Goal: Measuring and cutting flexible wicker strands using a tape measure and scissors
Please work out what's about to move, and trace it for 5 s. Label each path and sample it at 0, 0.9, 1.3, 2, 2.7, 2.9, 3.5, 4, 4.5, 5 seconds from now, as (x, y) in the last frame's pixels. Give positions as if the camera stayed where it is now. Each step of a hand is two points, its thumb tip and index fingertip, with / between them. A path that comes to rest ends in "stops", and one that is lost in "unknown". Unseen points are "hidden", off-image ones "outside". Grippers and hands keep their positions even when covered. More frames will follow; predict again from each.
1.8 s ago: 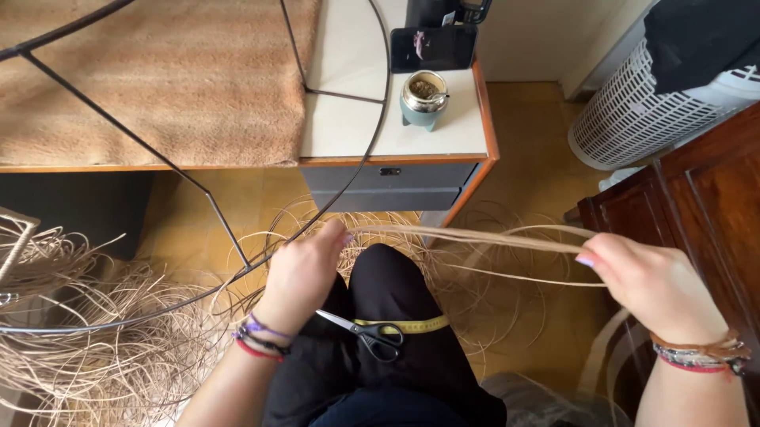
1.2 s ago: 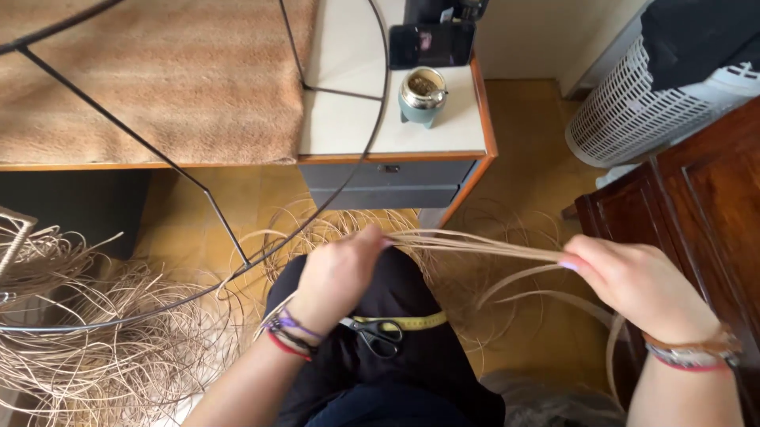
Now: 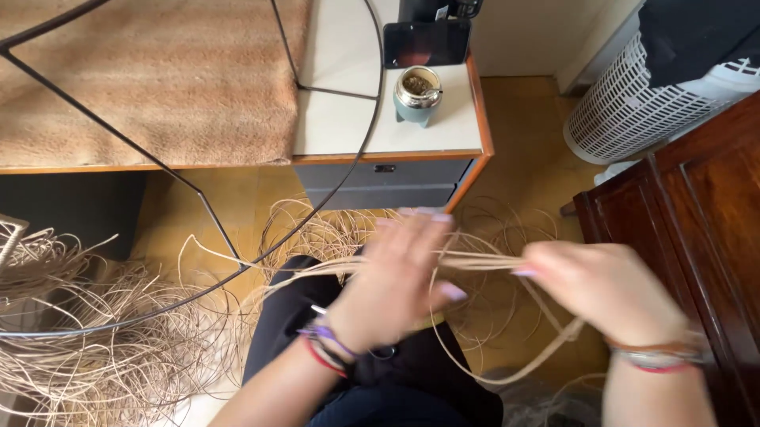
bundle of wicker strands: (475, 261) (409, 244) (470, 235) (470, 253) (395, 282) (474, 258) (377, 307) (475, 259) (477, 263) (474, 284)
left hand: (459, 293)/(448, 221) (492, 300)/(489, 222) (383, 241)/(372, 244) (471, 272)/(452, 269) (499, 304)/(493, 230) (423, 272)/(425, 271) (489, 308)/(468, 278) (377, 272)/(355, 272) (390, 272)/(377, 275) (478, 305)/(458, 296)
right hand: (524, 276)/(539, 273) (492, 265)/(498, 260) (567, 241)/(576, 242) (493, 261)/(502, 261) (492, 276)/(497, 267) (528, 266)/(537, 264) (469, 284)/(493, 283) (575, 266)/(584, 274) (570, 269)/(577, 271) (475, 296)/(505, 294)

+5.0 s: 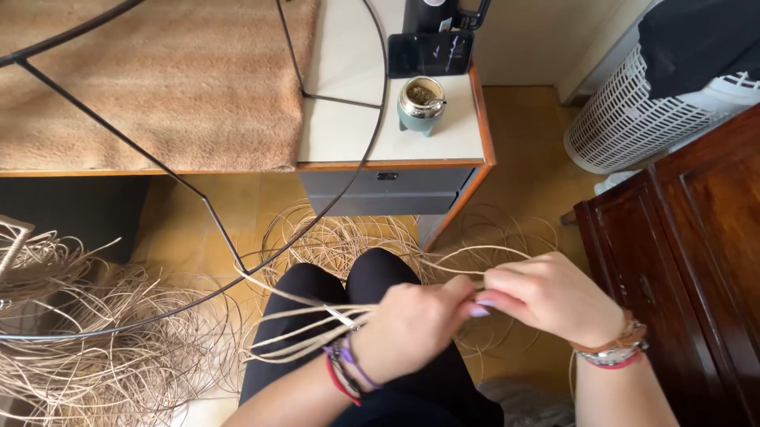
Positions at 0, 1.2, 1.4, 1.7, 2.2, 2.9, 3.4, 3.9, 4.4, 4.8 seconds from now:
bundle of wicker strands: (477, 288) (445, 245) (456, 293) (468, 262) (363, 307) (362, 296) (439, 277) (430, 279) (419, 279) (402, 248)
left hand: (482, 309)/(462, 300) (332, 266)/(321, 272) (466, 329)/(453, 261) (363, 270)/(362, 270) (468, 310)/(458, 257) (461, 302)/(450, 270) (438, 314)/(432, 255) (369, 289)/(348, 291) (380, 304)/(369, 257) (395, 261)/(384, 277)
right hand: (479, 300)/(509, 298) (558, 277)/(572, 289) (478, 299)/(502, 301) (568, 283)/(570, 284) (457, 295)/(467, 297) (456, 290)/(478, 290) (470, 287)/(485, 290) (500, 285)/(518, 297) (479, 283)/(499, 295) (470, 275)/(463, 266)

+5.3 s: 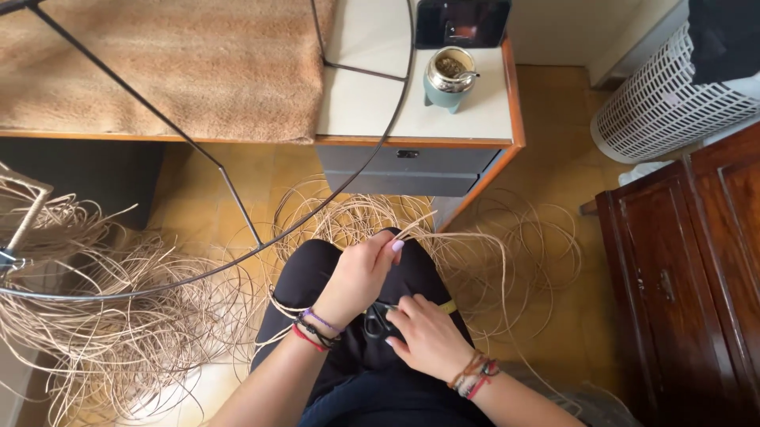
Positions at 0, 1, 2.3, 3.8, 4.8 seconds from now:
bundle of wicker strands: (406, 232) (377, 232) (435, 269) (505, 169) (477, 224)
black-handled scissors: (378, 320) (419, 299) (459, 297) (479, 108) (479, 108)
single wicker strand: hidden hidden hidden (532, 202) (542, 226)
left hand: (397, 242)/(390, 266) (365, 243)/(363, 268) (423, 283)/(407, 312) (486, 164)/(503, 175) (423, 209)/(423, 212)
right hand: (389, 341)/(392, 319) (437, 333)/(429, 308) (457, 328)/(444, 322) (512, 227)/(490, 227) (539, 243)/(542, 236)

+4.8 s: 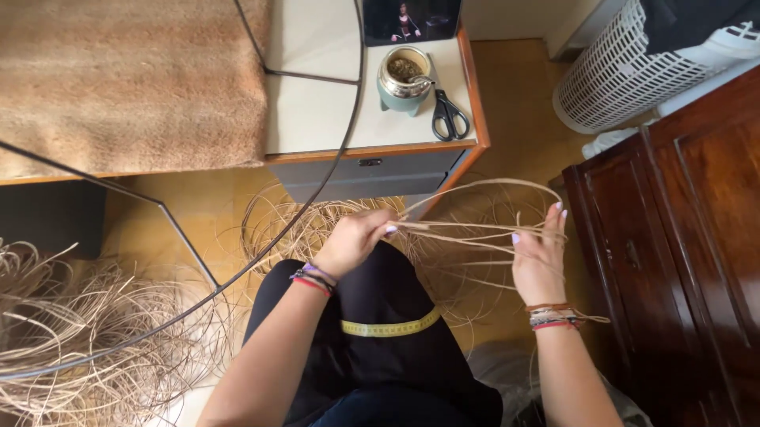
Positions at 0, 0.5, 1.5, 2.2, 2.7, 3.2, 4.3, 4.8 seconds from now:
bundle of wicker strands: (454, 231) (467, 213) hidden hidden hidden hidden hidden hidden
yellow tape measure: (392, 329) (392, 329) (399, 315) (408, 323) (419, 318) (414, 338) (410, 330) (387, 366)
single wicker strand: (519, 223) (488, 240) (401, 288) (413, 279) (440, 273) (455, 278) (459, 274) (413, 363)
left hand: (397, 226)/(397, 228) (401, 223)/(412, 217) (398, 331)/(381, 330) (386, 333)/(386, 327) (369, 321)/(367, 321) (355, 366)/(342, 370) (317, 342)/(313, 345) (399, 380)/(392, 372)
right hand: (518, 242)/(519, 233) (537, 237)/(537, 229) (428, 308)/(411, 298) (428, 299)/(418, 297) (465, 294)/(460, 292) (477, 297)/(478, 311) (483, 305)/(466, 305) (416, 376)/(420, 379)

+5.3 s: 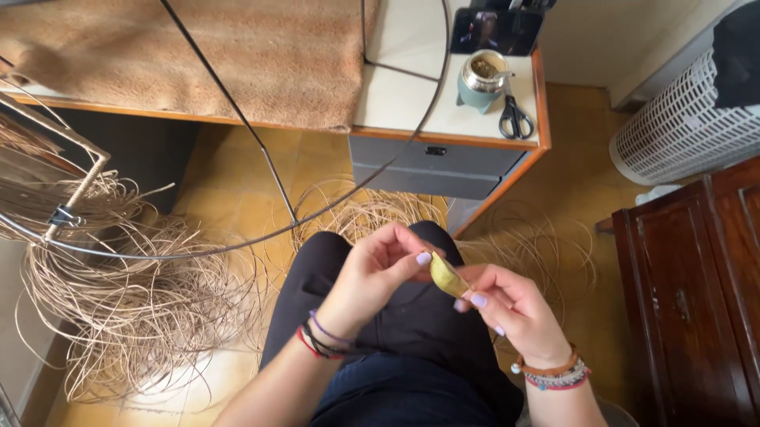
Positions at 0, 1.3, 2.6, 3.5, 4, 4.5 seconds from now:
yellow tape measure: (445, 276) (443, 256) (456, 265) (472, 269) (465, 283) (464, 280)
single wicker strand: (457, 276) (446, 252) (458, 256) (472, 259) (462, 276) (464, 272)
left hand: (428, 258)/(419, 258) (378, 204)/(372, 199) (372, 244)/(365, 249) (413, 257)/(407, 264) (444, 276)/(452, 251) (408, 267)/(402, 275)
right hand: (471, 295)/(476, 306) (498, 297)/(483, 291) (538, 278)/(526, 276) (535, 280)/(519, 276) (496, 281)/(486, 280) (533, 285)/(517, 280)

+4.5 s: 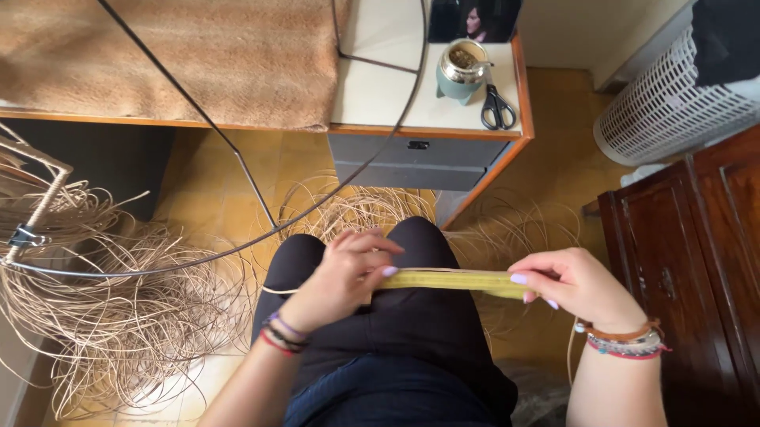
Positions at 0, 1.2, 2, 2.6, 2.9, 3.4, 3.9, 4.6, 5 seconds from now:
yellow tape measure: (451, 280) (438, 275) (444, 268) (447, 272) (446, 321) (425, 325) stops
single wicker strand: (451, 270) (436, 268) (440, 261) (439, 264) (447, 302) (465, 288) (449, 262) (433, 256) (413, 241)
left hand: (393, 270)/(388, 278) (383, 265)/(373, 277) (363, 258)/(370, 257) (362, 262)/(367, 259) (379, 324)/(369, 332) (457, 288)/(460, 292) (461, 276)/(453, 268) (399, 243)/(401, 238) (306, 216)/(307, 217)
right hand: (521, 280)/(505, 275) (499, 276)/(486, 274) (524, 275)/(508, 276) (530, 277)/(516, 279) (537, 297)/(521, 301) (469, 283)/(459, 289) (459, 263)/(444, 271) (481, 272)/(464, 264) (538, 257)/(521, 256)

